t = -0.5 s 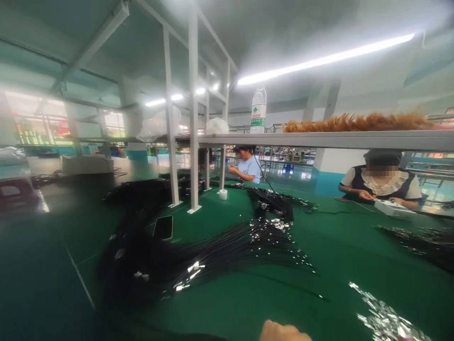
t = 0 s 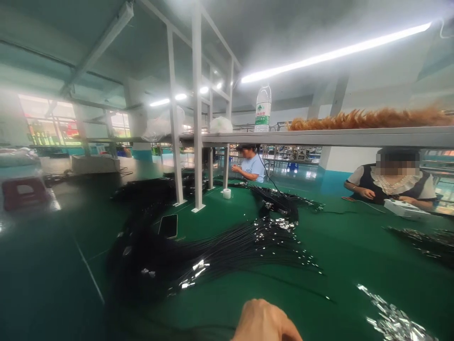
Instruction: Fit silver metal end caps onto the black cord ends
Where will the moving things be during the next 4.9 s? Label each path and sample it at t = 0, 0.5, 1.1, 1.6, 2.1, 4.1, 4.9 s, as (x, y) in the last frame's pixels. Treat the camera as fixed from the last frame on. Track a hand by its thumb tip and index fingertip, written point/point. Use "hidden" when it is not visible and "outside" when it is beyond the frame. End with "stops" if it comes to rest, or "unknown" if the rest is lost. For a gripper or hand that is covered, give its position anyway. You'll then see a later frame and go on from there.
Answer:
thin black cord: hidden hidden outside outside (360, 340) hidden (352, 336)
left hand: outside (210, 267)/(212, 262) outside outside (357, 334)/outside unknown

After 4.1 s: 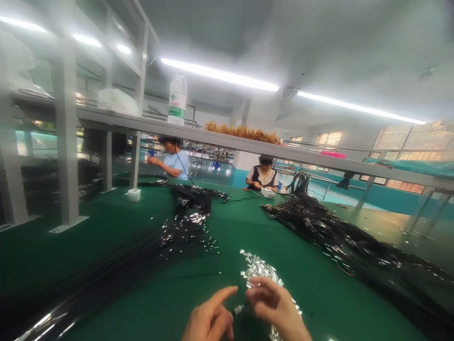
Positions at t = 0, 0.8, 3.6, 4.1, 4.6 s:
right hand: (253, 301)/(252, 283) (252, 282)/(248, 283) unknown

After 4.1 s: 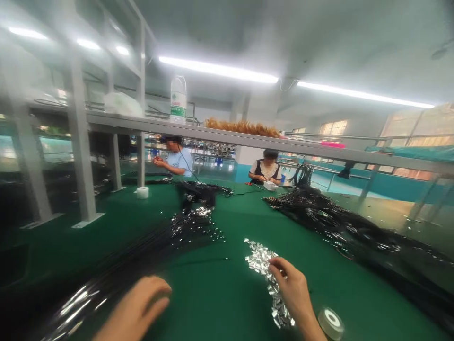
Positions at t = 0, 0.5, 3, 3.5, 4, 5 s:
left hand: (162, 300)/(165, 297) (214, 295)/(223, 299) unknown
right hand: (268, 264)/(266, 264) (261, 268)/(255, 273) (252, 281)/(253, 282) (251, 283)/(252, 282) (250, 290)/(252, 287) (265, 289)/(255, 285)

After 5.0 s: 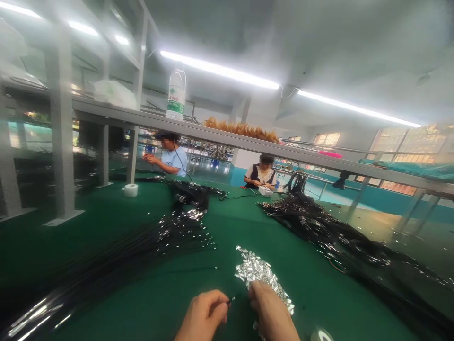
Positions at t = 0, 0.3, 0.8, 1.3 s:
right hand: (256, 303)/(246, 298) (246, 290)/(243, 288) (242, 297)/(240, 299) (244, 294)/(243, 296)

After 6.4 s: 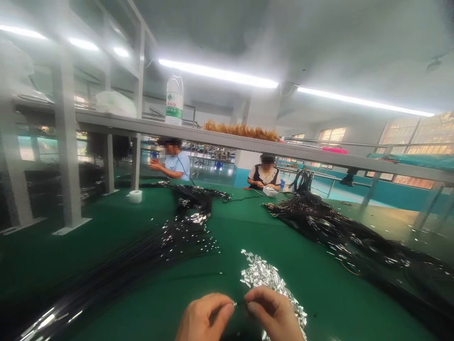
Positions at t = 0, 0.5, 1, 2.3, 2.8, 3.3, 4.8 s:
thin black cord: (233, 305) (235, 312) (237, 320) (234, 312) (234, 314) (228, 320) (230, 317)
silver metal end cap: (245, 301) (244, 307) (243, 318) hidden hidden hidden hidden
right hand: (245, 304)/(246, 304) (246, 313)/(244, 307) (249, 325)/(246, 307) (247, 301)/(244, 299) (251, 308)/(246, 312) (236, 320)/(234, 320) (237, 315)/(243, 311)

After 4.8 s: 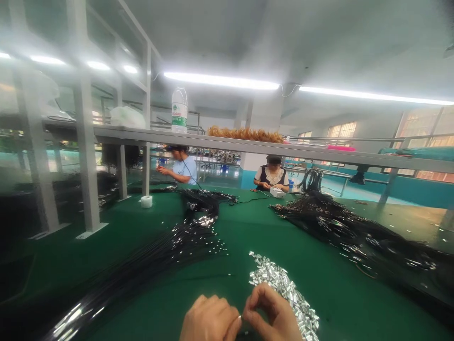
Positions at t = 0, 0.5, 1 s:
thin black cord: (240, 317) (233, 327) (227, 336)
right hand: (247, 314)/(252, 310) (266, 288)/(274, 293) (273, 293)/(271, 295)

